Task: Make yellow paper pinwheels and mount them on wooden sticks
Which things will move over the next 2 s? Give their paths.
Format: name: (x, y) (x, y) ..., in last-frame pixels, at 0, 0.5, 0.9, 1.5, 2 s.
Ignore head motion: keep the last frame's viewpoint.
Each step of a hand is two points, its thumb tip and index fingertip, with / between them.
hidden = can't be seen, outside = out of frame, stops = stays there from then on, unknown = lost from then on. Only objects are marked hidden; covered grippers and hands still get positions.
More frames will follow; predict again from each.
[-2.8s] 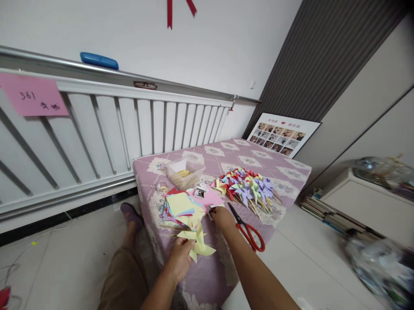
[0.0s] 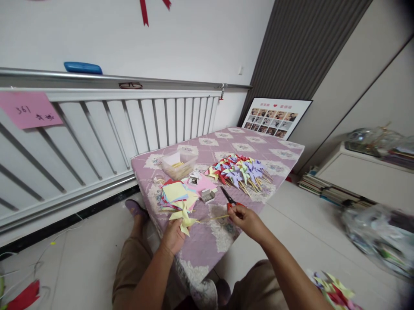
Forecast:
yellow paper pinwheel: (184, 218) (185, 219) (183, 226) (179, 244) (177, 248)
wooden stick: (218, 217) (209, 220) (206, 248) (199, 287) (198, 293)
right hand: (230, 214)/(229, 217) (211, 221)/(210, 224) (201, 227)/(200, 228) (187, 247)/(191, 262) (184, 251)/(189, 267)

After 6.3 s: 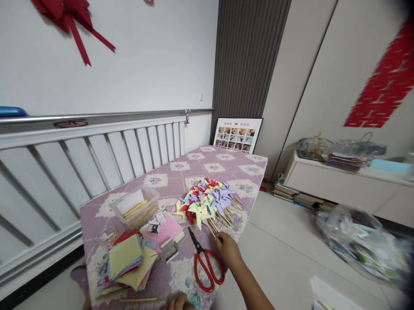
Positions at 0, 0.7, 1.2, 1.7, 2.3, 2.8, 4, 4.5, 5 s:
yellow paper square: (125, 256) (125, 256) (125, 256) (125, 256) (125, 247) (129, 245) (129, 242) (126, 238) (102, 244)
right hand: (217, 238)/(215, 242) (214, 234)/(212, 237) (201, 243)/(200, 243) (168, 273)/(170, 278) (160, 278)/(165, 283) (161, 277)/(165, 282) stops

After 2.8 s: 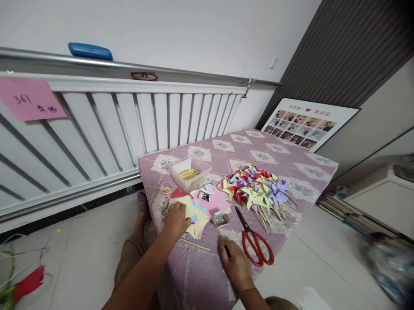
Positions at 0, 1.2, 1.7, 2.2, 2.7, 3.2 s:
yellow paper square: (184, 205) (184, 203) (181, 199) (172, 198) (197, 228) (202, 256)
left hand: (187, 218)/(185, 209) (183, 210)/(185, 212) (176, 201)/(179, 205) (172, 203)/(176, 199) (187, 233)/(188, 228) (195, 260)/(194, 256)
right hand: (221, 243)/(220, 247) (222, 244)/(220, 247) (222, 243)/(220, 247) (223, 244)/(220, 247) (223, 246)/(220, 249) (226, 259)/(214, 256)

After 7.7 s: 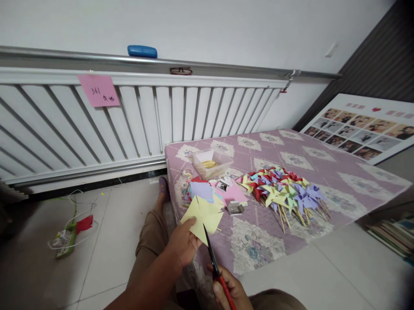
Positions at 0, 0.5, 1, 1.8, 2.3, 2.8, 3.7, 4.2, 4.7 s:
yellow paper square: (202, 219) (202, 219) (196, 217) (216, 235) (214, 234) (200, 218) stops
red-handled scissors: (217, 270) (229, 270) (241, 269) (237, 254) (236, 250) (232, 267) (216, 276) stops
left hand: (197, 219)/(199, 213) (197, 220)/(197, 213) (193, 215)/(195, 208) (199, 236)/(210, 231) (211, 236)/(211, 237) (197, 220)/(197, 218) stops

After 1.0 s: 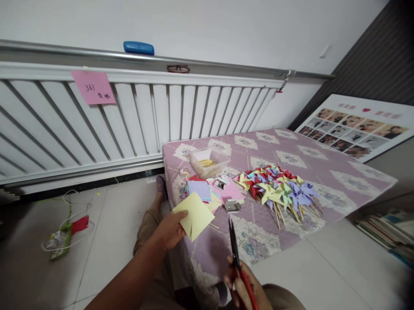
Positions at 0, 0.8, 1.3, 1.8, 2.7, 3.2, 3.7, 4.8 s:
yellow paper square: (193, 215) (214, 233) (212, 232) (197, 216) (198, 215) (198, 217) (198, 217) (199, 221)
red-handled scissors: (238, 265) (235, 250) (233, 247) (229, 263) (213, 273) (213, 273) (214, 272) hidden
left hand: (191, 213)/(193, 206) (197, 234)/(208, 229) (208, 233)/(209, 235) (195, 218)/(194, 216) (194, 218)/(196, 216) (193, 220)/(196, 217) (193, 221)/(196, 217) (194, 222)/(195, 221)
right hand: (236, 271)/(229, 255) (222, 237)/(223, 234) (218, 237)/(224, 233) (226, 269)/(217, 249) (212, 284)/(201, 266) (208, 278)/(200, 266) (207, 279)/(201, 266) unknown

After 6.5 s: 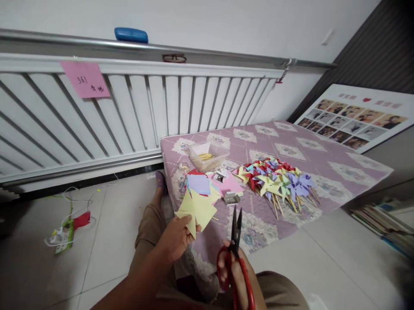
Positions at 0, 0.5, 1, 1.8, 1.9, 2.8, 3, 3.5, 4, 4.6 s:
yellow paper square: (196, 211) (196, 208) (197, 210) (196, 211) (196, 211) (193, 215) (203, 237) (210, 235) (211, 228) (192, 211)
red-handled scissors: (236, 257) (223, 259) (210, 262) (210, 262) (210, 262) (235, 252) (241, 249) (235, 245) (234, 245) (214, 260)
left hand: (194, 216)/(192, 214) (195, 212)/(194, 208) (197, 214)/(196, 209) (196, 214)/(196, 210) (196, 213)/(196, 210) (189, 218)/(191, 215) (194, 239)/(202, 236) (199, 231)/(208, 226) (215, 237)/(217, 237) (196, 215)/(196, 213)

